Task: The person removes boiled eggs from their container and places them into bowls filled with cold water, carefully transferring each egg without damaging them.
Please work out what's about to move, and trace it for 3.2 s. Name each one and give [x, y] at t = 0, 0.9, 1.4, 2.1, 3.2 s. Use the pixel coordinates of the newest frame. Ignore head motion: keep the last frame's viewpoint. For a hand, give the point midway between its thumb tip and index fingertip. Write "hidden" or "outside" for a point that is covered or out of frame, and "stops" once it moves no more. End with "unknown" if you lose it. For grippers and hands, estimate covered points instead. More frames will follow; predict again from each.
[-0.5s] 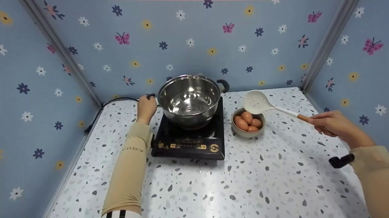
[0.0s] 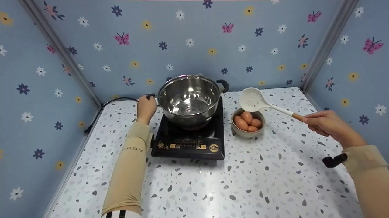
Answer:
white slotted spoon with wooden handle: [269, 105] [268, 97] [270, 99] [273, 109] [272, 110]
right hand: [296, 117] [286, 113] [279, 114] [277, 121] [278, 129]

